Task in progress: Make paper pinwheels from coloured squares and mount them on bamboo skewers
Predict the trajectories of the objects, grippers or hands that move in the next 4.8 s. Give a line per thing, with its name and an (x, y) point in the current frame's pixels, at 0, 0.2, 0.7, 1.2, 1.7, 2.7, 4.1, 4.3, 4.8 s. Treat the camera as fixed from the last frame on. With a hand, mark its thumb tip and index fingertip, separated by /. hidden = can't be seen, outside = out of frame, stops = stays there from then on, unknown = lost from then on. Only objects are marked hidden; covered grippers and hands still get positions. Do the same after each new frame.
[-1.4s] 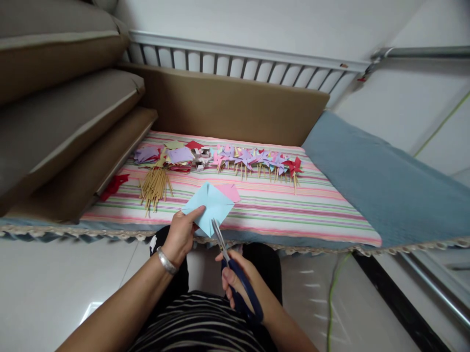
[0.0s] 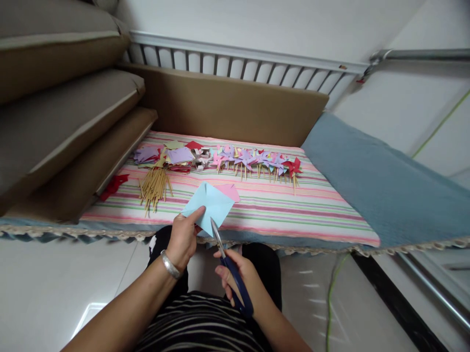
navy-handled scissors: (227, 261) (227, 261) (228, 263) (239, 224) (243, 211) (221, 260) (223, 257) stops
light blue paper square: (209, 208) (208, 208) (206, 208) (215, 215) (215, 220) (205, 205) (208, 206) (208, 205) (204, 203)
left hand: (207, 208)/(204, 206) (207, 207)/(204, 206) (203, 207)/(201, 206) (212, 215)/(212, 211) (214, 217)/(214, 212) (204, 205)/(202, 202) (209, 205)/(205, 204) (210, 206)/(206, 204) (205, 201)/(201, 199)
right hand: (214, 264)/(214, 256) (214, 264)/(214, 255) (219, 276)/(217, 259) (225, 225)/(234, 212) (233, 220)/(234, 201) (211, 259)/(208, 254) (208, 261)/(211, 247) (208, 260)/(211, 248) (215, 263)/(215, 252)

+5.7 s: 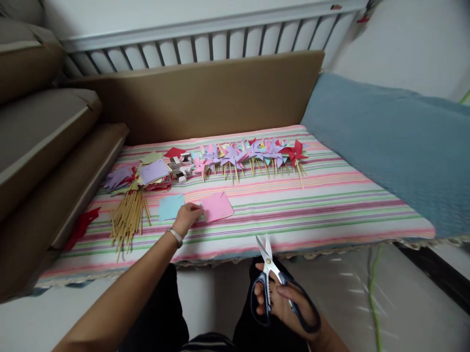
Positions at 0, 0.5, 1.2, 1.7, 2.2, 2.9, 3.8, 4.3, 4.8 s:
navy-handled scissors: (274, 277) (276, 278) (280, 282) (278, 284) (269, 280) (232, 257) (197, 347) stops
pink paper square: (217, 206) (217, 206) (218, 206) (205, 201) (200, 203) (187, 270) (152, 259) stops
right hand: (277, 285)/(257, 266) (279, 288)/(260, 264) (281, 289)/(264, 264) (279, 288)/(261, 267) (261, 289)/(255, 264) (211, 268)/(223, 237) outside/(184, 329) outside/(185, 327) outside/(187, 331)

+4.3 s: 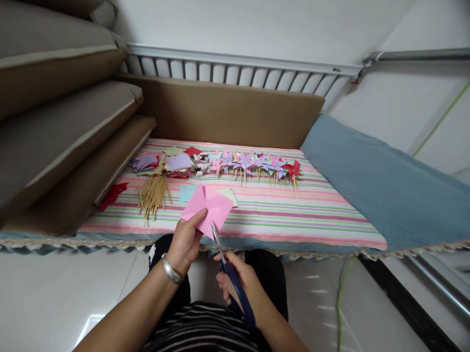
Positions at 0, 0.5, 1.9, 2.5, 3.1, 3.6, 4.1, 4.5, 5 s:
navy-handled scissors: (226, 266) (226, 266) (227, 260) (227, 260) (228, 260) (229, 259) (235, 276) (250, 235) (250, 224)
pink paper square: (207, 210) (205, 209) (210, 211) (211, 210) (210, 210) (211, 211) (206, 207) (218, 233) (226, 222)
left hand: (207, 209)/(206, 205) (205, 208)/(205, 203) (213, 209)/(211, 207) (213, 210)/(212, 210) (214, 211)/(212, 208) (214, 211)/(212, 208) (209, 207)/(205, 203) (219, 231)/(223, 218) (220, 230)/(221, 227)
right hand: (215, 271)/(213, 260) (215, 274)/(214, 263) (215, 266)/(216, 254) (216, 265)/(219, 252) (217, 266)/(218, 253) (220, 265)/(219, 253) (236, 288)/(226, 260) (238, 240)/(242, 223) (238, 226)/(244, 212)

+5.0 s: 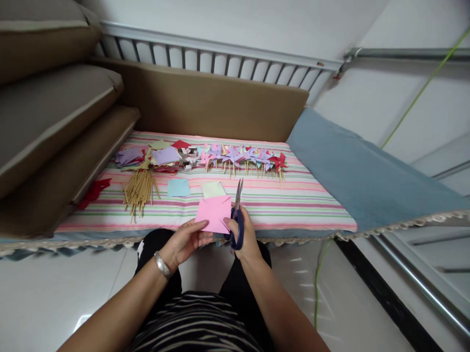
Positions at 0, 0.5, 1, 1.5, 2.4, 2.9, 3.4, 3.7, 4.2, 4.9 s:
navy-handled scissors: (237, 215) (233, 217) (227, 258) (227, 256) (226, 253) (225, 253) (248, 249) (240, 223) (243, 219) (233, 256)
pink paper square: (214, 214) (205, 209) (203, 206) (206, 208) (205, 206) (205, 205) (203, 213) (211, 228) (217, 218) (204, 213)
left hand: (208, 223)/(209, 220) (206, 213)/(204, 208) (204, 210)/(204, 205) (207, 211)/(207, 206) (207, 209)/(205, 206) (208, 209)/(206, 205) (202, 214)/(202, 209) (210, 230)/(214, 219) (215, 224)/(217, 219) (205, 215)/(203, 213)
right hand: (225, 218)/(231, 204) (220, 222)/(227, 207) (215, 263)/(214, 253) (214, 261)/(213, 251) (212, 258)/(212, 245) (212, 257)/(212, 245) (238, 261)/(236, 238) (230, 229)/(231, 214) (231, 222)/(238, 207) (222, 261)/(218, 248)

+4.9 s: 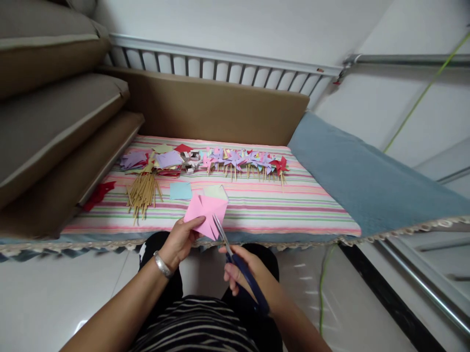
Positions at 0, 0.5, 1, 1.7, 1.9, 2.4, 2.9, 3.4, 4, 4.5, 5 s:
navy-handled scissors: (234, 258) (233, 266) (232, 263) (232, 262) (231, 261) (249, 270) (241, 226) (246, 217) (240, 238) (232, 269) (235, 271)
pink paper square: (206, 215) (206, 215) (208, 216) (209, 215) (208, 216) (205, 217) (216, 243) (218, 219) (203, 218) (202, 213) (203, 215)
left hand: (206, 218)/(205, 215) (207, 218)/(205, 214) (210, 218)/(209, 214) (209, 217)/(208, 213) (210, 218)/(208, 213) (205, 220)/(205, 216) (212, 243)/(216, 234) (204, 229)/(207, 226) (205, 224)/(204, 219) stops
right hand: (223, 262)/(219, 250) (221, 272)/(219, 260) (219, 268)/(218, 255) (218, 266)/(218, 254) (218, 266)/(218, 254) (244, 284)/(238, 257) (230, 234)/(230, 217) (233, 219)/(241, 207) (225, 242)/(227, 224) (221, 273)/(218, 264) (224, 277)/(221, 268)

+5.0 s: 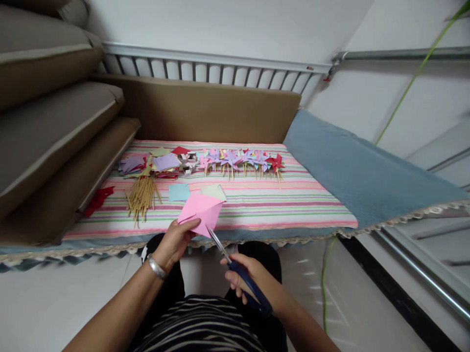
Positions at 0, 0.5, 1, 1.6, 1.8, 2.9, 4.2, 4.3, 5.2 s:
navy-handled scissors: (234, 266) (233, 265) (232, 262) (229, 258) (230, 259) (227, 258) (272, 256) (271, 257) (275, 259)
pink paper square: (201, 213) (202, 213) (202, 214) (202, 212) (202, 212) (199, 215) (181, 191) stops
left hand: (201, 220)/(200, 217) (203, 220)/(202, 216) (204, 219)/(202, 216) (205, 217)/(203, 215) (205, 217)/(203, 214) (203, 219)/(201, 218) (178, 201)/(172, 199) (197, 206)/(193, 201) (214, 198)/(215, 195)
right hand: (223, 272)/(221, 264) (222, 270)/(220, 262) (220, 268)/(218, 258) (219, 267)/(217, 253) (219, 267)/(217, 252) (221, 268)/(218, 254) (269, 254)/(259, 250) (269, 254)/(260, 250) (274, 256)/(262, 250)

